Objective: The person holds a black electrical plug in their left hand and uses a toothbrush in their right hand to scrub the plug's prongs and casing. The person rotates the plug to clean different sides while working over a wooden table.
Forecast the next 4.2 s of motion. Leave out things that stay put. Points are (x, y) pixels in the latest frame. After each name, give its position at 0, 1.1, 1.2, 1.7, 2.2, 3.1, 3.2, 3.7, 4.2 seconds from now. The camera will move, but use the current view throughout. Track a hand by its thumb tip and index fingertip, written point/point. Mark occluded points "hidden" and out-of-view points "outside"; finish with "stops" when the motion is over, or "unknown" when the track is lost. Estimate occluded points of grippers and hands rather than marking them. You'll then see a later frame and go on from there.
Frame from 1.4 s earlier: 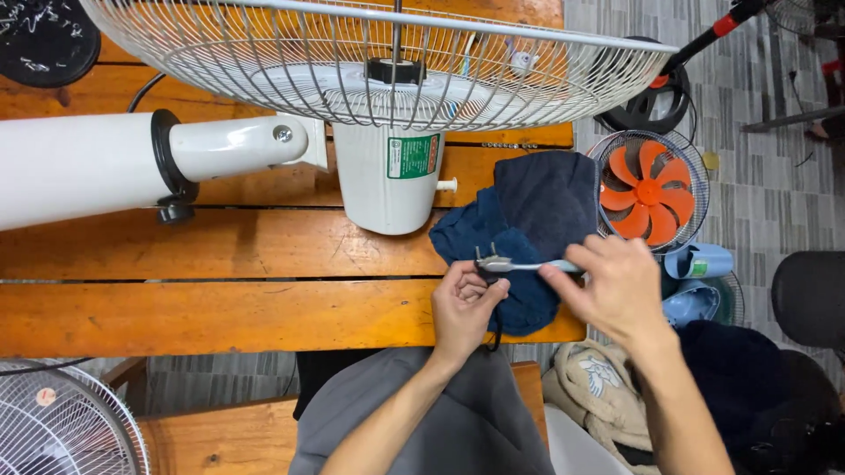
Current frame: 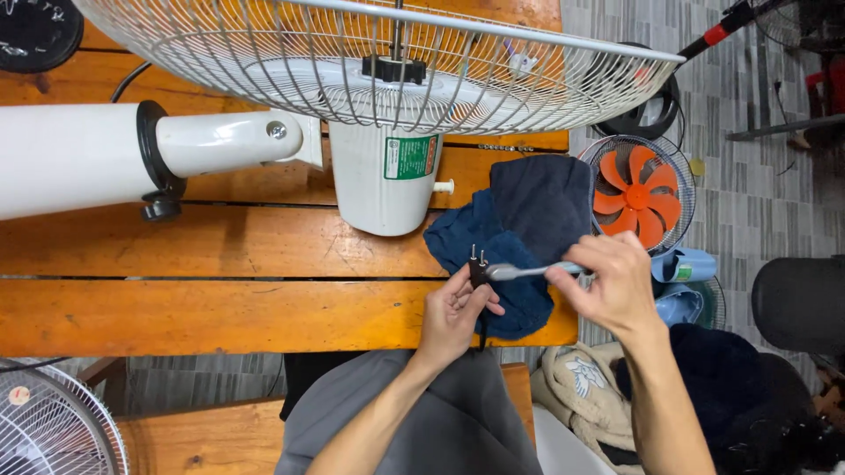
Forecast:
gray-blue toothbrush: (539, 270) (540, 275) (523, 281) (533, 286) (533, 287) (551, 264) (565, 264) (539, 265) (525, 267)
left hand: (487, 287)/(481, 256) (493, 291)/(480, 259) (498, 295)/(483, 265) (501, 294)/(490, 288) (500, 296)/(490, 289) (503, 297)/(494, 279) (499, 295)/(494, 273) (480, 291)/(482, 264) (469, 291)/(491, 275)
right hand: (540, 269)/(567, 276) (549, 271)/(576, 279) (539, 285)/(568, 288) (552, 282)/(573, 285) (549, 282)/(572, 287) (554, 271)/(574, 276) (567, 266)/(585, 273) (541, 273)/(555, 277) (533, 266)/(550, 269)

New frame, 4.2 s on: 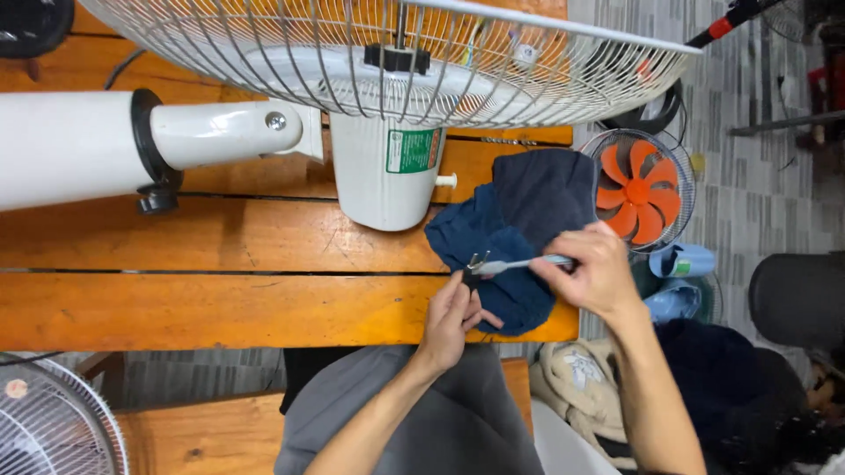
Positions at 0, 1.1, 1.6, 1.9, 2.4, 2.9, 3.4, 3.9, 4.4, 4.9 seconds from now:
black electrical plug: (473, 276) (460, 266) (454, 263) (459, 268) (471, 272) (477, 277) (470, 266) (462, 271) (476, 272) (477, 276)
gray-blue toothbrush: (526, 264) (528, 254) (510, 261) (530, 288) (501, 297) (517, 261) (524, 260) (509, 275) (580, 279) (538, 251)
crumpled teal-blue cloth: (494, 256) (494, 256) (494, 256) (494, 256) (469, 241) (470, 242) (468, 241) (469, 244) (482, 258) (476, 253)
left hand: (467, 288)/(490, 272) (449, 271)/(477, 289) (447, 268)/(479, 280) (445, 271)/(477, 275) (467, 288)/(473, 262) (467, 285)/(476, 259) (463, 281)/(474, 258) (455, 278)/(470, 273) (476, 289)/(475, 265) (479, 293)/(471, 260)
right hand: (534, 263)/(550, 267) (523, 267)/(547, 266) (523, 268)/(543, 274) (519, 293)/(536, 290) (483, 280)/(489, 280) (492, 268)/(491, 275) (488, 266)/(491, 272) (474, 273)/(476, 273) (529, 285)/(527, 286) (502, 282)/(511, 264)

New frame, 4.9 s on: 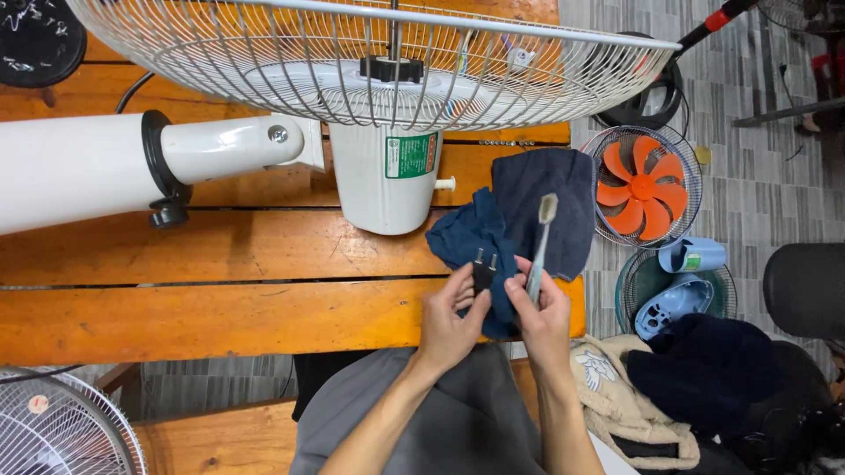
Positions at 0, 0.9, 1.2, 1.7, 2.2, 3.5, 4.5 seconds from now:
black electrical plug: (482, 276) (480, 270) (482, 271) (480, 273) (478, 273) (481, 293) (470, 293)
gray-blue toothbrush: (541, 248) (522, 251) (527, 246) (515, 269) (530, 238) (511, 315) (513, 287)
left hand: (485, 292)/(475, 261) (480, 286)/(475, 271) (480, 287)/(477, 272) (477, 286)/(477, 272) (480, 289)/(468, 270) (475, 300)/(480, 283) (474, 298)/(486, 292)
right hand: (507, 280)/(515, 263) (493, 267)/(506, 289) (492, 267)/(505, 288) (491, 269)/(504, 289) (499, 265)/(504, 280) (533, 316)/(535, 310) (531, 278)/(527, 270)

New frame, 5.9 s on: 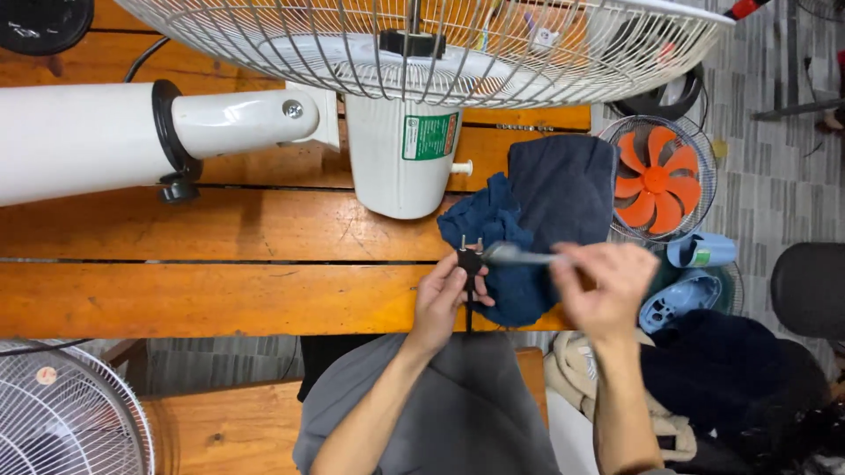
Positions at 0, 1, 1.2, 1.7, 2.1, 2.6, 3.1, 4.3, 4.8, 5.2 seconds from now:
gray-blue toothbrush: (531, 259) (510, 280) (525, 259) (533, 267) (506, 261) (517, 264) (518, 264) (508, 261) stops
left hand: (463, 274)/(477, 251) (487, 287)/(479, 243) (490, 286)/(477, 247) (489, 285)/(476, 244) (490, 283)/(473, 248) (488, 281)/(471, 249) (486, 279)/(474, 249) (459, 267)/(460, 259) (458, 266)/(456, 260) (465, 268)/(455, 263)
right hand: (545, 270)/(549, 259) (535, 272)/(537, 264) (541, 269)/(544, 263) (546, 275)/(553, 268) (543, 257)/(545, 249) (549, 260)/(553, 252) (545, 263)/(550, 256) (529, 267)/(532, 260) (525, 266)/(530, 258) (519, 271)/(521, 266)

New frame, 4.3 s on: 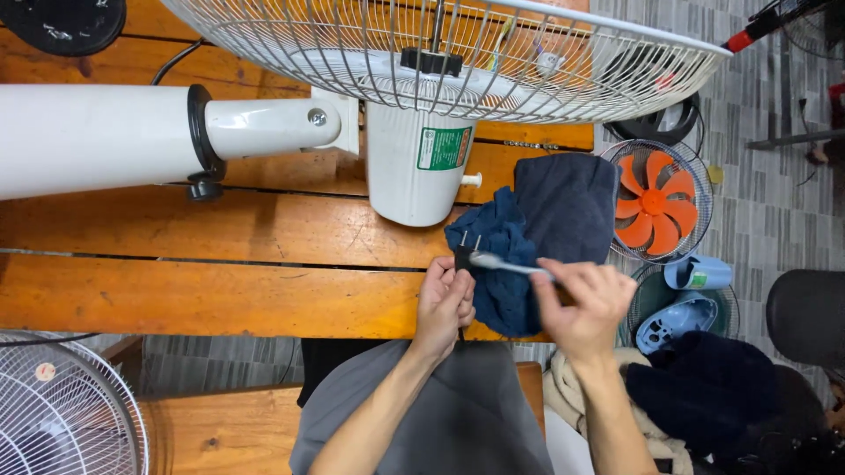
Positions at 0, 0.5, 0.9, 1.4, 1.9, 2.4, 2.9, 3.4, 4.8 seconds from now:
black electrical plug: (465, 259) (466, 257) (467, 260) (467, 266) (457, 261) (453, 293) (447, 275) (477, 295) (455, 324)
gray-blue toothbrush: (515, 268) (505, 270) (511, 271) (523, 277) (507, 267) (504, 301) (554, 280) (591, 328) (574, 305)
left hand: (466, 273)/(467, 265) (465, 272)/(463, 267) (471, 274)/(462, 270) (457, 275)/(471, 272) (443, 264)/(467, 290) (447, 278)/(463, 309) (439, 274)/(451, 302) (474, 311)/(480, 297) (464, 331)/(468, 345)
right hand: (536, 273)/(539, 267) (532, 273)/(536, 265) (526, 278)/(528, 272) (545, 275)/(546, 267) (520, 273)/(525, 266) (526, 302)/(529, 289) (566, 290)/(567, 284) (548, 328)/(540, 311) (566, 325)/(552, 297)

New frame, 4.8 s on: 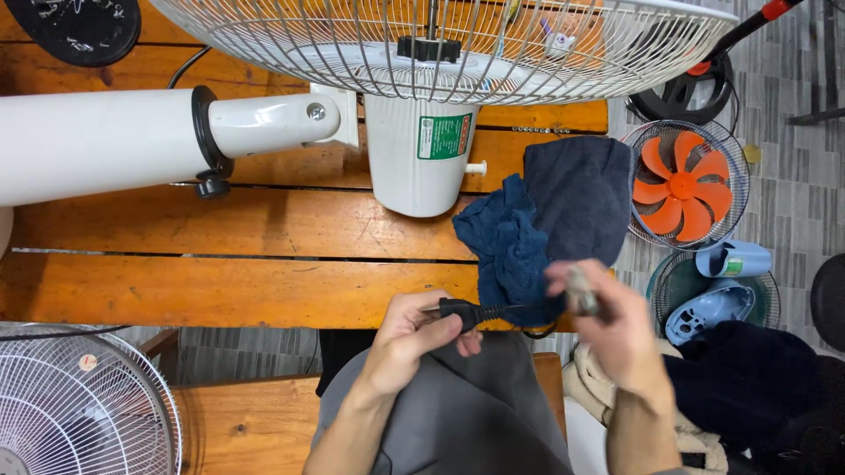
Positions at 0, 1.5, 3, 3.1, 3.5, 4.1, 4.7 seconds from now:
black electrical plug: (458, 314) (493, 283) (485, 275) (484, 268) (485, 270) (487, 274) (470, 287)
gray-blue toothbrush: (585, 294) (529, 322) (507, 302) (505, 291) (505, 294) (515, 292) (531, 314)
left hand: (467, 322)/(471, 336) (489, 279)/(504, 289) (481, 266)/(486, 286) (480, 266)/(487, 285) (476, 262)/(482, 283) (478, 268)/(483, 293) (476, 292)/(483, 300)
right hand: (577, 314)/(561, 287) (550, 360)/(552, 352) (501, 335)/(508, 338) (503, 333)/(510, 342) (499, 337)/(505, 337) (519, 340)/(522, 345) (541, 351)/(542, 342)

